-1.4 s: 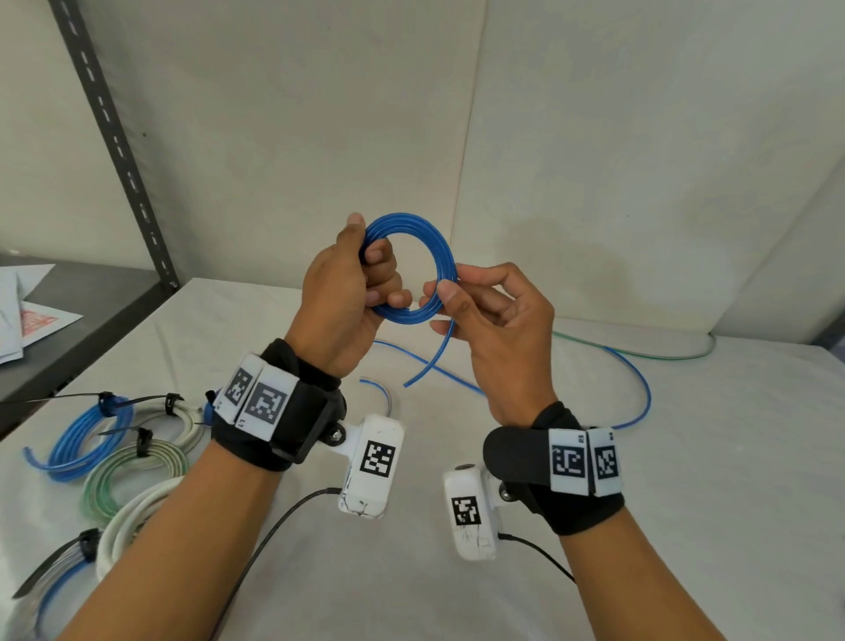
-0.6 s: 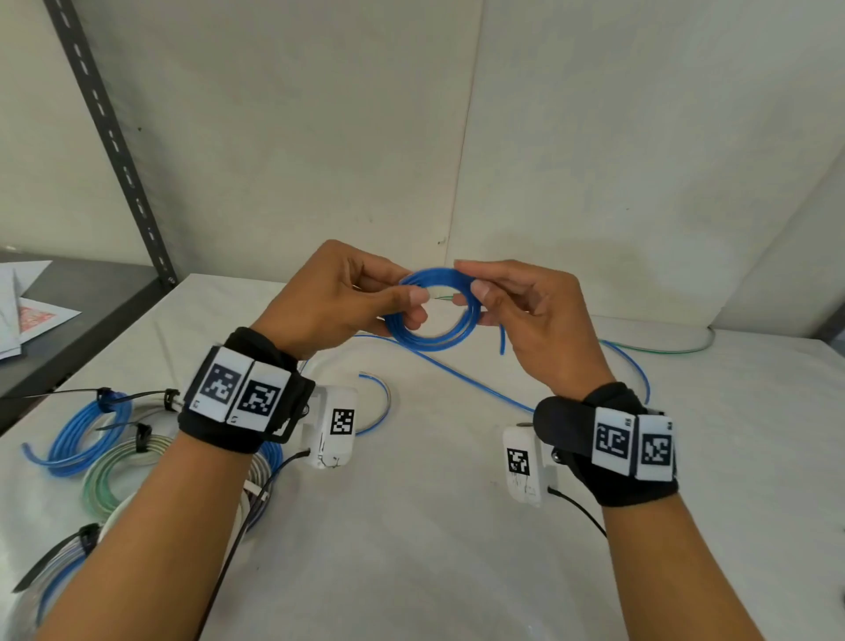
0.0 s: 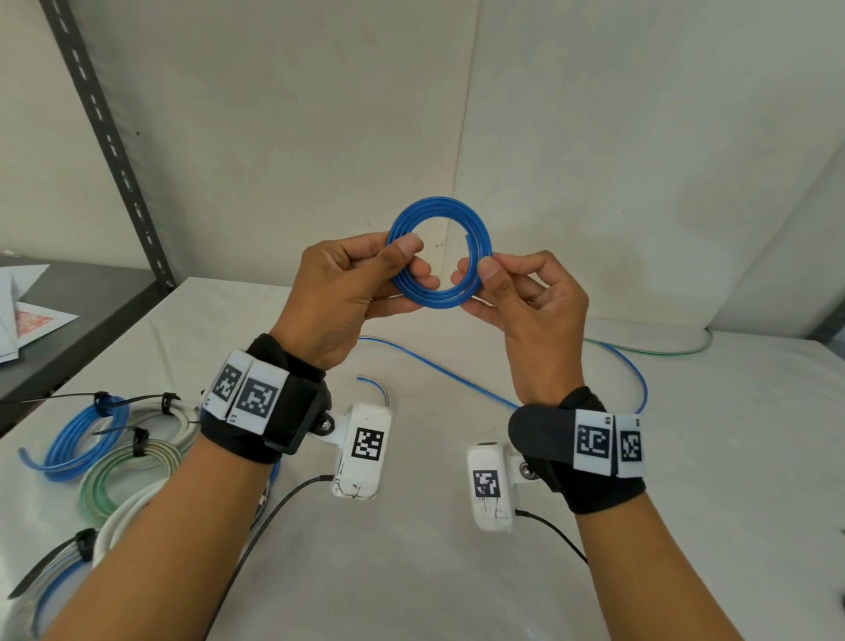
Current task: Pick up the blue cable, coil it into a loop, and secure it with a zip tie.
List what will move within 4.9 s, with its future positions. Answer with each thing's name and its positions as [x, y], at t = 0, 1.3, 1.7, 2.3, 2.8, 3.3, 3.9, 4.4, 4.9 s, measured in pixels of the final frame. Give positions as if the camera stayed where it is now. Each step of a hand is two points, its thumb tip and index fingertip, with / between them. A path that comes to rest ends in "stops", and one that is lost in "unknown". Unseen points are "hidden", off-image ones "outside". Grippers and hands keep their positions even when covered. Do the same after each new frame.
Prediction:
coiled blue cable: [440, 252] [414, 343] [419, 340] [428, 340] [420, 344] [432, 350] [492, 408] [511, 472] [415, 370]
white zip tie: hidden hidden hidden hidden hidden hidden [657, 632] [650, 585] [455, 430]
left hand: [413, 244]/[425, 249] [424, 275]/[403, 323] [439, 279]/[415, 332] [424, 320]/[423, 312] [428, 272]/[421, 344] [438, 294]/[431, 333] [497, 348]/[481, 378] [518, 409]/[506, 448] [386, 326]/[400, 363]
right hand: [486, 265]/[494, 265] [445, 308]/[443, 307] [440, 326]/[458, 318] [447, 327]/[461, 317] [443, 333]/[456, 318] [456, 339]/[464, 321] [537, 355]/[542, 368] [621, 521]/[627, 521] [445, 399]/[425, 388]

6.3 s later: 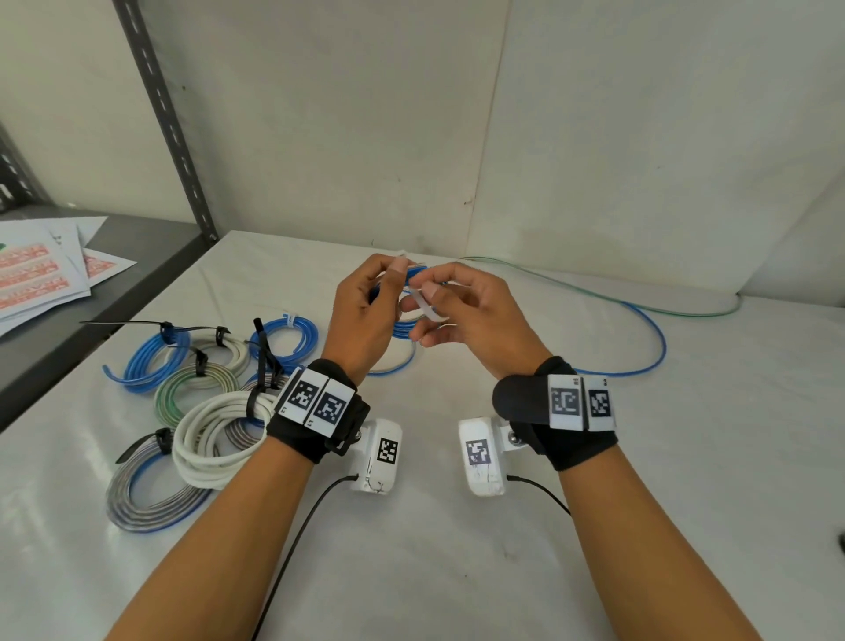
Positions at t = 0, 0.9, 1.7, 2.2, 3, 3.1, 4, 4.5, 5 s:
coiled blue cable: [411, 303] [411, 313] [413, 311] [429, 330] [457, 363] [459, 363] [409, 317] [352, 263] [236, 267]
white zip tie: [422, 303] [425, 283] [435, 286] [441, 306] [460, 334] [460, 335] [391, 284] [348, 219] [214, 229]
left hand: [397, 261]/[415, 273] [403, 273]/[425, 266] [417, 278]/[433, 274] [426, 291]/[445, 297] [463, 310]/[448, 345] [462, 311]/[448, 344] [387, 262]/[400, 293] [324, 253]/[339, 241] [215, 241]/[233, 243]
right hand: [430, 288]/[418, 289] [433, 286]/[433, 309] [438, 272]/[430, 292] [441, 273]/[437, 280] [482, 265]/[476, 265] [480, 264]/[475, 265] [422, 298]/[416, 295] [381, 252]/[374, 255] [273, 235]/[275, 227]

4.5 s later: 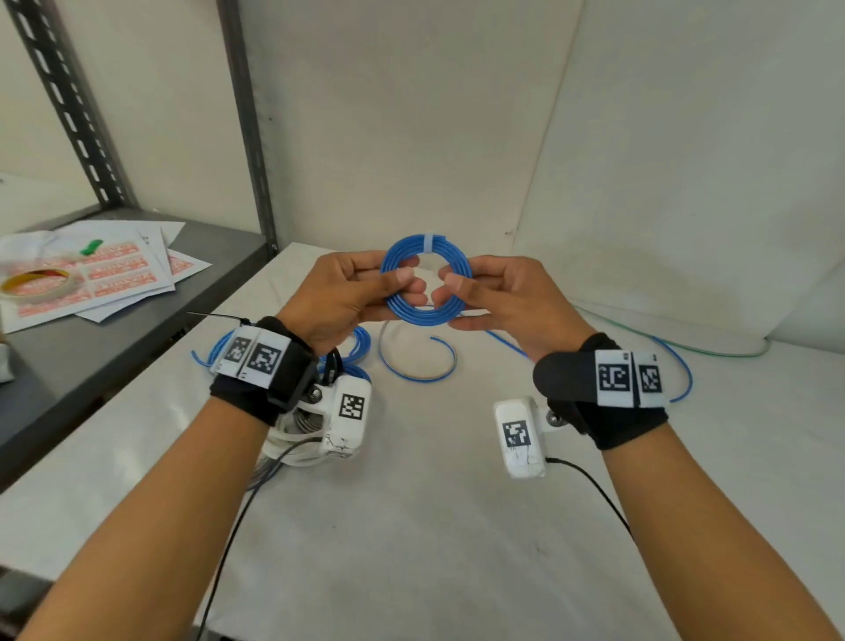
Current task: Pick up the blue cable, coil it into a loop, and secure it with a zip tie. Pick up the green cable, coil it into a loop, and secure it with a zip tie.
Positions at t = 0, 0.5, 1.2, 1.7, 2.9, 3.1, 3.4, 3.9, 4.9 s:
coiled blue cable: [426, 280] [327, 276] [325, 276] [327, 320] stops
white zip tie: [428, 244] [314, 244] [334, 258] [343, 308] hidden hidden hidden hidden hidden
green cable: [639, 333] [639, 333] [639, 333] [639, 333] [639, 333] [648, 332] [556, 230] [665, 177] [518, 278]
left hand: [403, 270]/[412, 261] [313, 254]/[323, 256] [299, 274]/[305, 263] [309, 308]/[316, 303] [501, 333]/[503, 323] [507, 337]/[508, 328] [536, 263]/[532, 222] [510, 166]/[511, 202] [498, 243]/[514, 258]
right hand: [451, 274]/[442, 275] [361, 252]/[362, 246] [343, 277]/[353, 280] [361, 321]/[386, 324] [575, 318]/[592, 295] [576, 318]/[580, 308] [583, 239]/[576, 234] [704, 191]/[693, 187] [558, 275]/[547, 261]

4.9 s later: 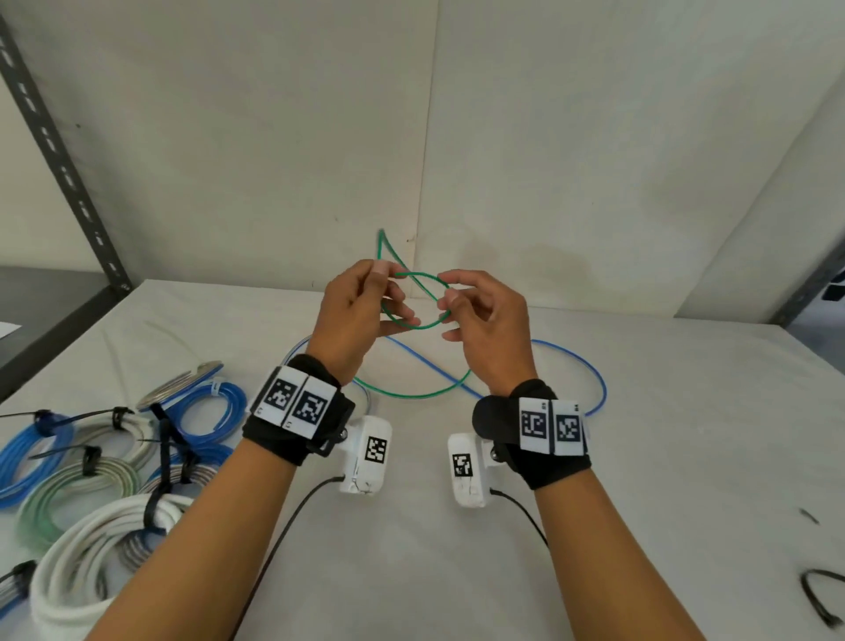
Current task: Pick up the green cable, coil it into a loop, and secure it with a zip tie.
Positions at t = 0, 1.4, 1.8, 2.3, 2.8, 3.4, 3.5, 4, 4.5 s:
green cable: [413, 301] [420, 285] [418, 288] [404, 330] [383, 280] [395, 299] [393, 291] [406, 299] [409, 322]
left hand: [379, 265]/[403, 280] [402, 280]/[404, 262] [404, 275]/[407, 265] [404, 259]/[396, 311] [344, 236]/[352, 270] [387, 243]/[373, 289] [376, 236]/[361, 274] [376, 235]/[397, 288] [406, 258]/[396, 308]
right hand: [457, 294]/[441, 280] [443, 271]/[446, 269] [443, 274]/[446, 273] [405, 301]/[405, 301] [403, 288]/[412, 279] [431, 286]/[426, 283] [430, 290]/[433, 289] [430, 288]/[433, 286] [423, 294]/[420, 291]

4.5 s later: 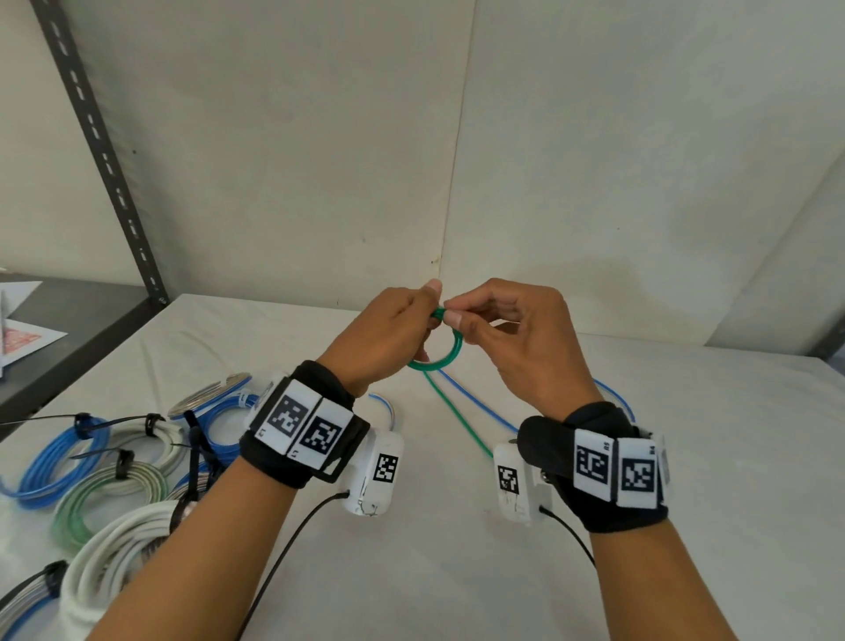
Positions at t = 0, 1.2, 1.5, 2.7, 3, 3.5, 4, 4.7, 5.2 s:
green cable: [433, 340] [412, 289] [409, 281] [438, 305] [439, 269] [448, 259] [441, 257] [442, 289] [426, 349]
left hand: [435, 276]/[423, 324] [387, 238]/[384, 276] [373, 225]/[385, 273] [427, 290]/[430, 282] [410, 251]/[420, 252] [419, 250]/[428, 251] [413, 246]/[423, 246] [432, 280]/[434, 268] [427, 330]/[423, 329]
right hand: [450, 311]/[447, 308] [464, 287]/[461, 284] [438, 293]/[445, 284] [463, 295]/[459, 287] [479, 273]/[484, 270] [474, 281]/[493, 262] [485, 273]/[484, 267] [472, 289]/[479, 268] [447, 322]/[433, 309]

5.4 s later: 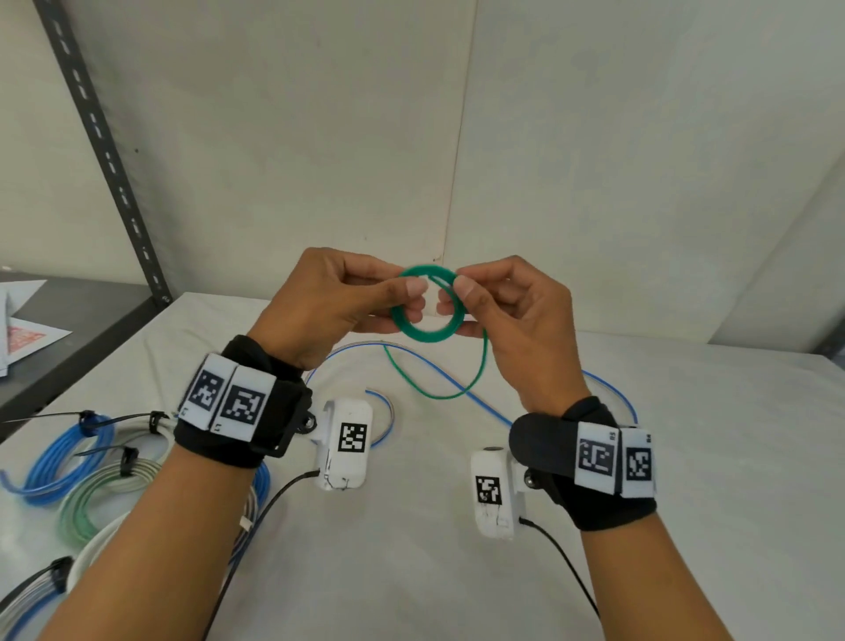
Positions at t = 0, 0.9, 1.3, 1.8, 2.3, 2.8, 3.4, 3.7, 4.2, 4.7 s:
green cable: [428, 304] [425, 350] [423, 267] [441, 296] [428, 331] [406, 279] [421, 340] [413, 303] [425, 294] [434, 346]
left hand: [417, 282]/[419, 285] [427, 345]/[425, 339] [408, 265]/[414, 269] [424, 251]/[437, 272] [422, 258]/[416, 316] [357, 238]/[376, 274] [421, 278]/[412, 323] [391, 250]/[383, 285] [411, 243]/[426, 288] [433, 334]/[430, 335]
right hand: [466, 284]/[463, 281] [444, 324]/[432, 314] [458, 283]/[462, 265] [467, 289]/[465, 257] [444, 309]/[428, 284] [433, 294]/[444, 271] [443, 321]/[427, 298] [461, 288]/[456, 281] [456, 291]/[458, 266] [457, 328]/[445, 309]

